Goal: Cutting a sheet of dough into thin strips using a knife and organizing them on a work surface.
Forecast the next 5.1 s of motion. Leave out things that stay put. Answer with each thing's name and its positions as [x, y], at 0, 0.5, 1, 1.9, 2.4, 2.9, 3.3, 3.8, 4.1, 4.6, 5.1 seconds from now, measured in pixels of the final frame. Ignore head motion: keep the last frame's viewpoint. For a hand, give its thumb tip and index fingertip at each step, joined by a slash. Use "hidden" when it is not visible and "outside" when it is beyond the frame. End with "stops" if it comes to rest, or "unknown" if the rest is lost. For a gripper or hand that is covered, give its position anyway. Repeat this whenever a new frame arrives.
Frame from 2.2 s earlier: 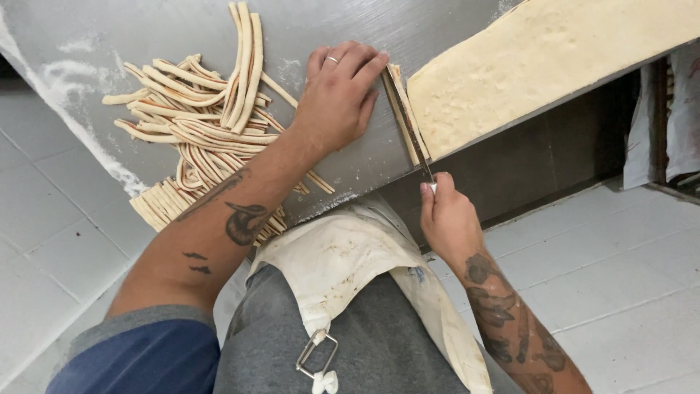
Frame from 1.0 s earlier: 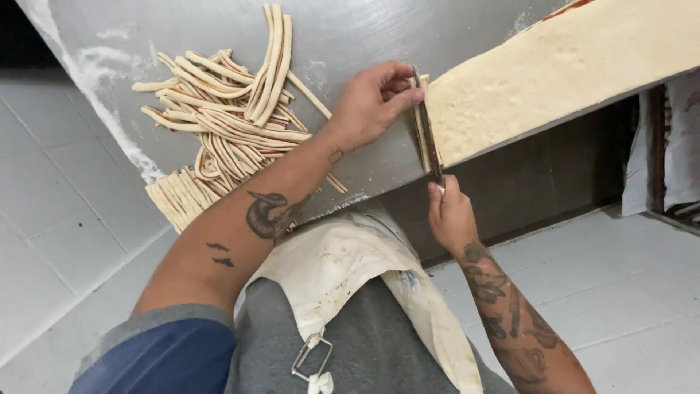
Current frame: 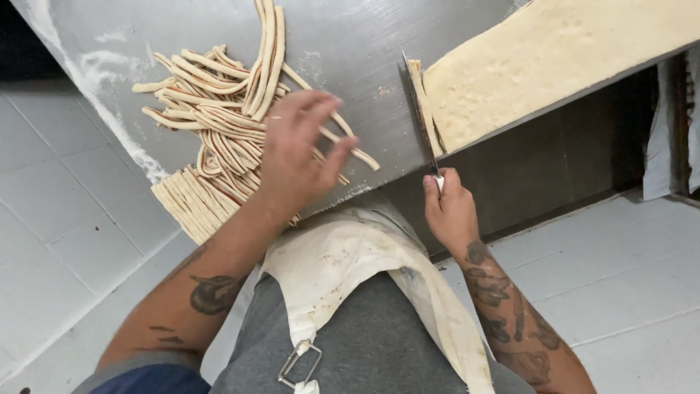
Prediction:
white-handled knife: [424, 131] [422, 148] [417, 154] [448, 153] [432, 139] [433, 139] [433, 136] [433, 136] [436, 138] [427, 129] [418, 105]
thin dough strip: [424, 107] [423, 130] [411, 119] [411, 119] [411, 119] [411, 119] [411, 119] [411, 119] [411, 119] [413, 120] [376, 129]
left hand: [364, 143]/[344, 104] [437, 173]/[416, 120] [404, 104]/[396, 70] [400, 145]/[406, 131] [392, 107]/[395, 82] [393, 99]/[396, 62] [389, 91]/[392, 65] [384, 89]/[390, 64] [384, 86]/[392, 66] [398, 88]/[391, 59] [350, 114]/[347, 101]
right hand: [430, 179]/[436, 178] [431, 185]/[438, 181] [431, 206]/[433, 201] [454, 204]/[457, 199] [448, 185]/[456, 185] [449, 183]/[457, 187] [447, 179]/[458, 190] [446, 179]/[456, 184] [447, 179]/[457, 180] [437, 176]/[442, 178] [419, 162]/[413, 173]

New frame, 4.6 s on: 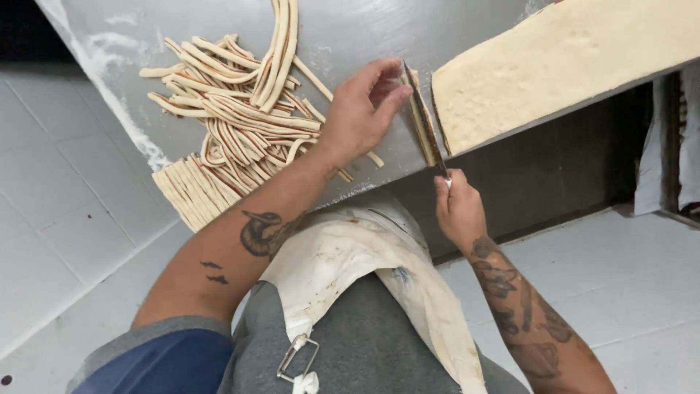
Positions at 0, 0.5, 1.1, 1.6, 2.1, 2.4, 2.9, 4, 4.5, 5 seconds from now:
white-handled knife: [431, 134] [424, 109] [408, 112] [496, 48] [575, 74] [496, 113] [447, 139] [455, 129] [451, 131] [462, 130]
thin dough strip: [420, 123] [384, 128] hidden hidden [323, 95] stops
thin dough strip: hidden hidden hidden [390, 88] [302, 83] stops
left hand: [407, 90]/[401, 61] [359, 112]/[357, 100] [358, 57]/[373, 33] [379, 76]/[371, 58] [413, 130]/[395, 109] [443, 127]/[422, 98] [422, 89]/[436, 61] [417, 89]/[442, 55] [419, 85]/[441, 54] [427, 81]/[452, 49]
right hand: [439, 180]/[443, 183] [422, 166]/[415, 176] [432, 167]/[418, 184] [504, 116]/[475, 137] [577, 132]/[557, 145] [520, 168]/[510, 171] [463, 193]/[467, 191] [469, 186]/[473, 188] [459, 181]/[465, 182] [473, 181]/[477, 183]

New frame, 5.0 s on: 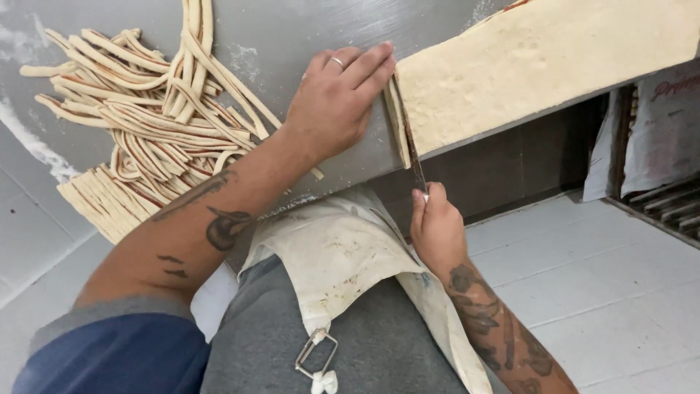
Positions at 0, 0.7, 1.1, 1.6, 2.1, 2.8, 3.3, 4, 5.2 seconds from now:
white-handled knife: [409, 140] [395, 139] [414, 141] [408, 138] [414, 137] [388, 139] [417, 137] [409, 140] [427, 135]
bunch of dough strips: hidden [390, 124] [390, 124] [390, 124] [390, 124] [371, 118] [378, 124] stops
left hand: [365, 95]/[391, 61] [346, 93]/[372, 65] [371, 87]/[396, 58] [362, 88]/[390, 64] [363, 87]/[397, 57] [341, 93]/[364, 68] [375, 85]/[405, 58] [361, 84]/[389, 56] [392, 75]/[413, 50]
right hand: [417, 195]/[423, 195] [405, 194]/[411, 189] [421, 193]/[426, 197] [412, 190]/[419, 194] [422, 191]/[426, 193] [405, 190]/[413, 186] [426, 192]/[431, 197] [417, 190]/[422, 191] [434, 188]/[439, 195]

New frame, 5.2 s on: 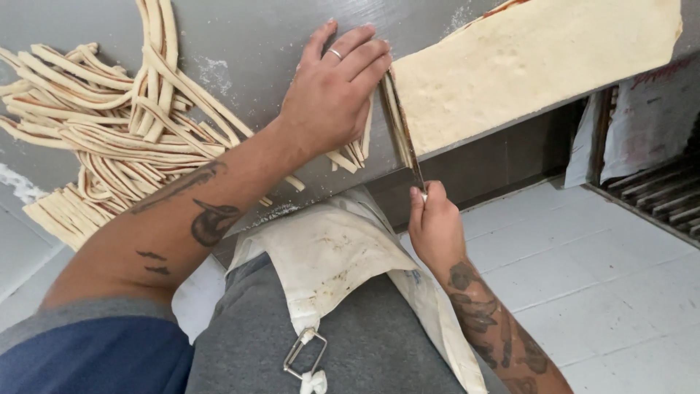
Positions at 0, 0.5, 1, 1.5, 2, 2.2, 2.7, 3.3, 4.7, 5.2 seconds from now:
white-handled knife: [407, 139] [384, 132] [408, 137] [404, 134] [408, 134] [409, 131] [385, 132] [412, 130] [398, 127] [424, 134]
left hand: [367, 85]/[388, 59] [337, 94]/[359, 71] [367, 85]/[391, 60] [364, 85]/[387, 59] [368, 88]/[392, 60] [377, 80]/[397, 56] [349, 91]/[367, 62] [375, 83]/[398, 54] [377, 91]/[385, 59] [392, 82]/[412, 54]
right hand: [415, 192]/[420, 199] [396, 189]/[405, 185] [414, 191]/[419, 198] [406, 183]/[415, 190] [417, 192]/[423, 195] [419, 189]/[424, 196] [401, 185]/[408, 183] [422, 187]/[428, 197] [408, 182]/[416, 179] [429, 189]/[434, 197]

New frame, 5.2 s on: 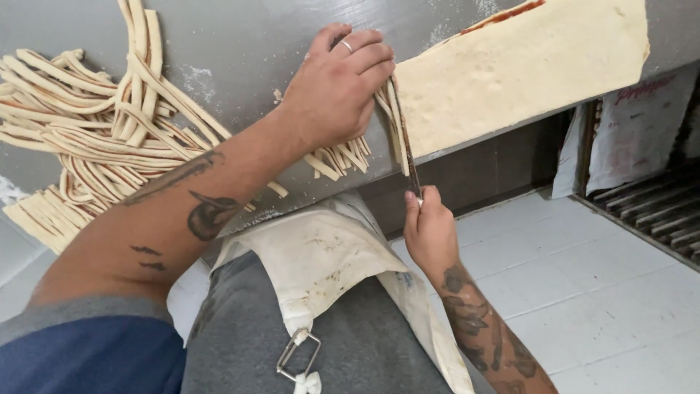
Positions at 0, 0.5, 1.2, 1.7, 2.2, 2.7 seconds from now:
white-handled knife: [407, 142] [400, 138] [330, 129] [351, 136] [457, 177] [473, 213]
bunch of dough strips: [342, 155] [342, 155] [342, 155] [342, 155] [342, 155] [331, 145]
bent dough strip: hidden [391, 123] [287, 106] [305, 127] [286, 177] [268, 100]
left hand: [373, 92]/[393, 66] [364, 87]/[387, 65] [272, 97]/[251, 60] [279, 130]/[270, 117] [278, 162]/[268, 140] [347, 187]/[335, 151]
right hand: [411, 196]/[416, 204] [402, 187]/[411, 195] [346, 188]/[353, 190] [361, 190]/[368, 199] [445, 220]/[441, 232] [462, 252]/[462, 265]

